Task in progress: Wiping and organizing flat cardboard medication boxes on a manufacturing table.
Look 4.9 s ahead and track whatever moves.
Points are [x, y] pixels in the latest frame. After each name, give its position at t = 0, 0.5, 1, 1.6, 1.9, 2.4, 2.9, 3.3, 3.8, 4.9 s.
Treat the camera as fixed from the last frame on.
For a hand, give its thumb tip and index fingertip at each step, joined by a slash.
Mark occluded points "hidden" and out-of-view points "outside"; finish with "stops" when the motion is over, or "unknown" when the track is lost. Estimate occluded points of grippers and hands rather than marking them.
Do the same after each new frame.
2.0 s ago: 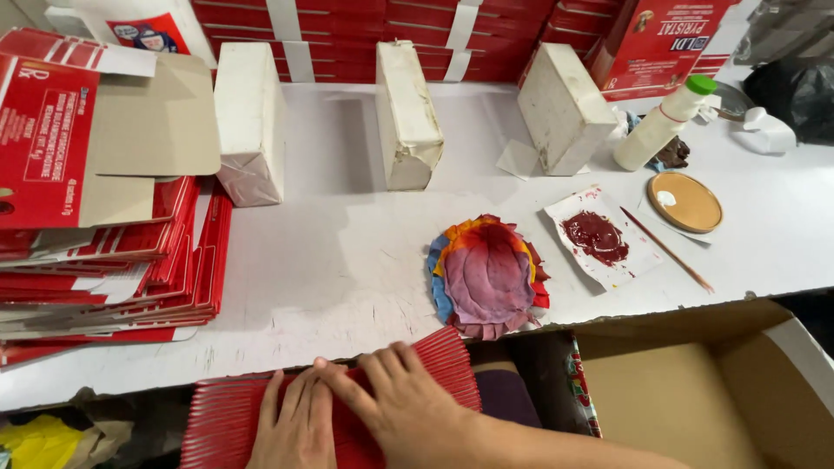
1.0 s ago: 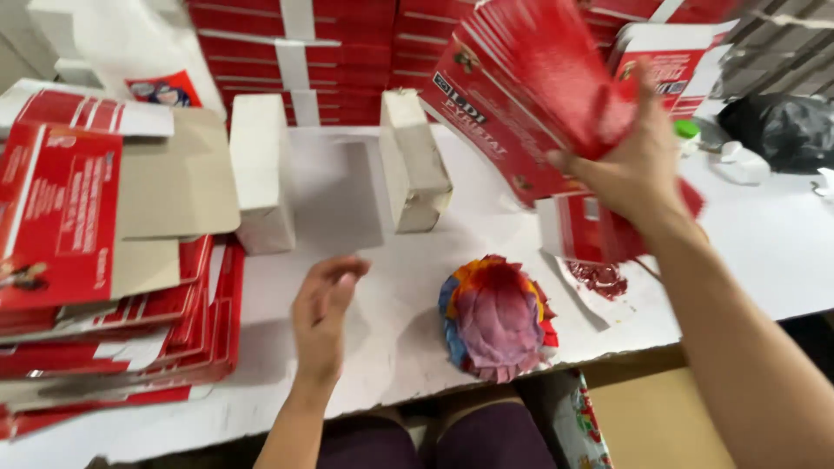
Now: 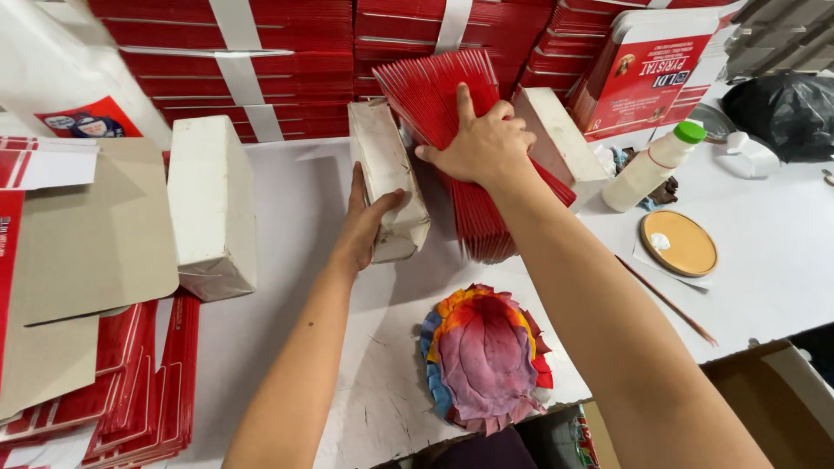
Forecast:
left hand: [399, 195]/[355, 167] [398, 197]/[354, 169] [403, 195]/[361, 165] [362, 273]/[357, 250] [370, 324]/[373, 298] [377, 342]/[379, 331] [385, 351]/[388, 341] [344, 411]/[352, 397] [317, 424]/[326, 407] [336, 420]/[345, 413]
right hand: [417, 154]/[467, 83] [402, 156]/[453, 80] [404, 151]/[461, 79] [683, 296]/[689, 250] [732, 413]/[751, 382] outside/[627, 449] outside outside/[539, 437] outside [349, 443]/[352, 429]

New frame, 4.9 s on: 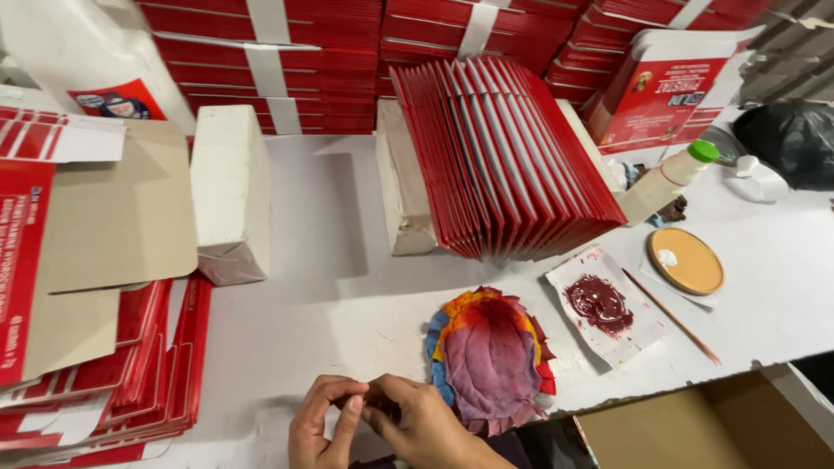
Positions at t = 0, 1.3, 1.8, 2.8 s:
bunch of unfolded red and beige cartons: [76, 228] [76, 228] [28, 230] [69, 221]
left hand: [358, 394]/[365, 389] outside outside outside
right hand: [370, 415]/[372, 403] [234, 399]/[230, 366] outside outside

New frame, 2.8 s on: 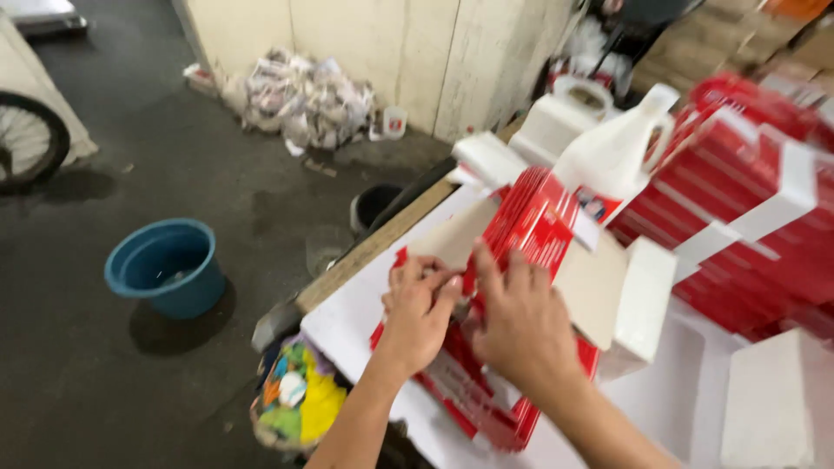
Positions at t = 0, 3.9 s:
bunch of unfolded red and beige cartons: [528, 254] [269, 277]
left hand: [453, 287]/[458, 277] [331, 428]/[264, 348]
right hand: [472, 317]/[476, 236] [785, 361]/[800, 335]

